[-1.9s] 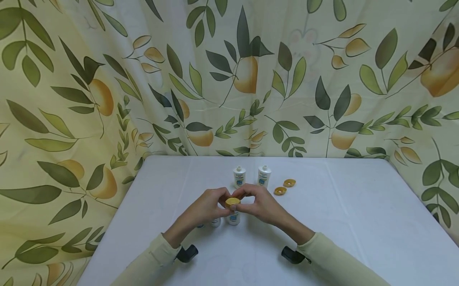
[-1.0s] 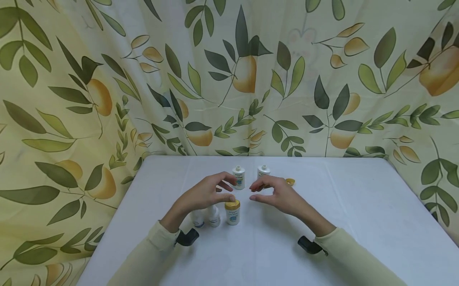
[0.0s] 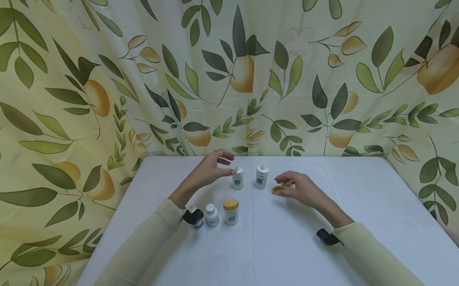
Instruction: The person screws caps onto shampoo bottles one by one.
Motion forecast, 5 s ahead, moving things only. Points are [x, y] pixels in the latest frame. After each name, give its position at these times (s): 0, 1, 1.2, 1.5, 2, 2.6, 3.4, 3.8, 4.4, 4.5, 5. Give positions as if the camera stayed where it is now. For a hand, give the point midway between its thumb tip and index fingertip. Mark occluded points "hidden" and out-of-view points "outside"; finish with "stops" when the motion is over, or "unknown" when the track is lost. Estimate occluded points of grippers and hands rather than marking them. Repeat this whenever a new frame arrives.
white shampoo bottle: [238, 179] [238, 179] [238, 179] [238, 178] [236, 176] [230, 168] [225, 161] [224, 164] [225, 166] [225, 166] [231, 168]
left hand: [244, 165] [245, 169] [245, 171] [245, 174] [244, 171] [239, 163] [233, 157] [230, 158] [232, 160] [233, 160] [240, 159]

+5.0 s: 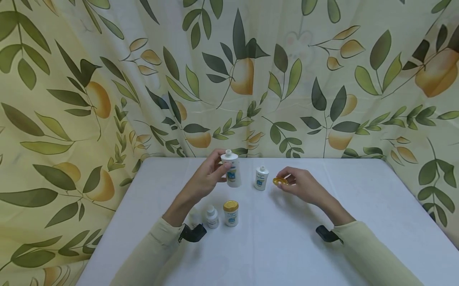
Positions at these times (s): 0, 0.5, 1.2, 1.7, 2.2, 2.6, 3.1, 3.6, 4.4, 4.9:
white shampoo bottle: [231, 169] [232, 171] [233, 171] [234, 169] [239, 172] [242, 174] [248, 178] [252, 179] stops
yellow bottle cap: [280, 182] [279, 176] [277, 172] [277, 169] [277, 166] [276, 164] [273, 158] [265, 158] [258, 160] [256, 160]
left hand: [240, 160] [241, 161] [242, 163] [244, 167] [248, 172] [252, 174] [258, 176] [261, 177] stops
right hand: [285, 182] [284, 178] [283, 174] [283, 170] [281, 165] [280, 164] [277, 160] [274, 159] [266, 160] [265, 160]

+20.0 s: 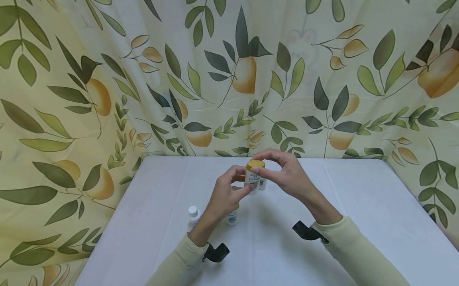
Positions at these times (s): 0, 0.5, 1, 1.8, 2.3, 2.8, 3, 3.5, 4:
white shampoo bottle: [252, 180] [255, 185] [256, 191] [254, 200] [253, 206] [252, 211] [253, 213] stops
yellow bottle cap: [255, 165] [256, 172] [257, 179] [256, 187] [253, 195] [253, 200] [253, 201] stops
left hand: [261, 179] [263, 181] [265, 181] [264, 191] [262, 200] [262, 205] stops
right hand: [261, 166] [262, 173] [262, 180] [261, 187] [260, 195] [259, 200] [259, 202] stops

